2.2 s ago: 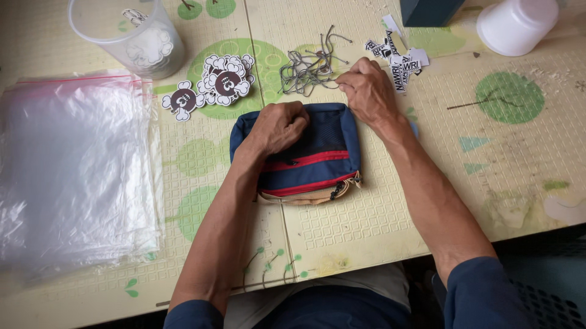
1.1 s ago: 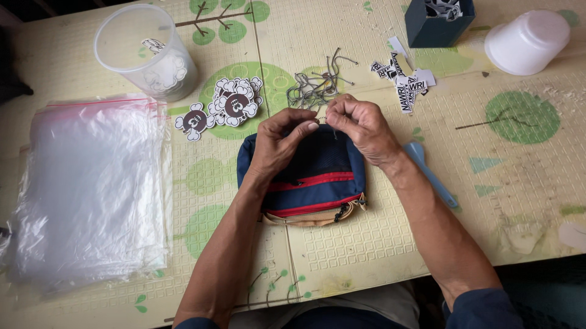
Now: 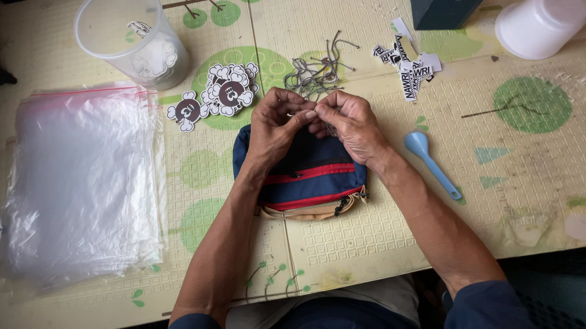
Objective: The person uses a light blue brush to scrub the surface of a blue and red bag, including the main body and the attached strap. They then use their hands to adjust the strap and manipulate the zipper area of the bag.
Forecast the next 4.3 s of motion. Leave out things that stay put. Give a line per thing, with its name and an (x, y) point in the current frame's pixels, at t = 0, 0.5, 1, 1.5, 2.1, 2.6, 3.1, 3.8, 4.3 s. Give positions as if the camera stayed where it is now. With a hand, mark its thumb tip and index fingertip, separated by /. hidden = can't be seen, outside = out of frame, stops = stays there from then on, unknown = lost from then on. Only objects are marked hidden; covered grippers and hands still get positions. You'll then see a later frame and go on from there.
metal ball chain: (322, 119) (323, 123) (319, 123) (311, 113) (313, 116) (344, 182) (341, 189) (340, 198) (338, 199)
left hand: (312, 111)/(302, 100) (305, 110)/(295, 101) (305, 111)/(298, 102) (305, 110)/(299, 103) (309, 118)/(301, 106) (345, 222)/(335, 201) (330, 203)/(328, 186) (328, 190)/(319, 181) (332, 192)/(321, 183)
right hand: (316, 105)/(317, 110) (313, 110)/(317, 108) (312, 109)/(314, 110) (313, 111)/(310, 110) (319, 112)/(320, 114) (347, 182)/(349, 184) (343, 190)/(345, 191) (343, 198)/(347, 202) (341, 198)/(344, 202)

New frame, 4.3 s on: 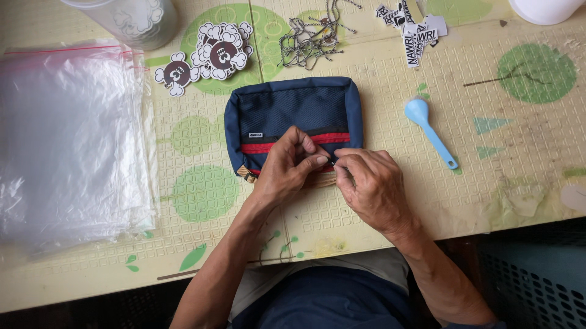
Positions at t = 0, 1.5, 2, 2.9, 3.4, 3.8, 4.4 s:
metal ball chain: (333, 164) (331, 167) (341, 174) (334, 173) (336, 168) (337, 160) (329, 153)
left hand: (328, 159)/(317, 149) (325, 170)/(321, 152) (323, 166)/(315, 152) (320, 165)/(313, 154) (326, 159)/(317, 148) (213, 136)/(241, 128) (240, 109)/(251, 116)
right hand: (336, 163)/(339, 168) (336, 162)/(333, 165) (329, 170)/(331, 171) (328, 167)/(329, 169) (329, 164)/(333, 168) (326, 156)/(333, 163) (322, 152)/(331, 158)

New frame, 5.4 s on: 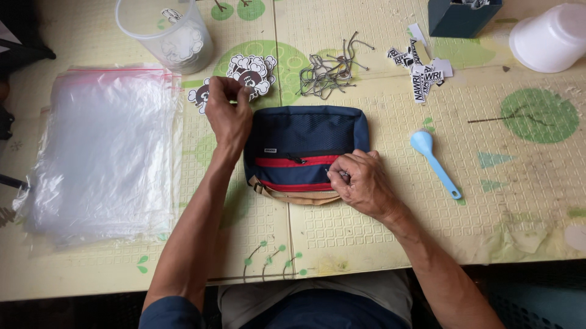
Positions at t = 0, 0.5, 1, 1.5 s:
skull and crossbones tag: (250, 81) (248, 83) (237, 85) (309, 141)
left hand: (245, 86)/(236, 85) (261, 94)/(240, 73) (239, 78)/(238, 72) (307, 144)/(307, 137)

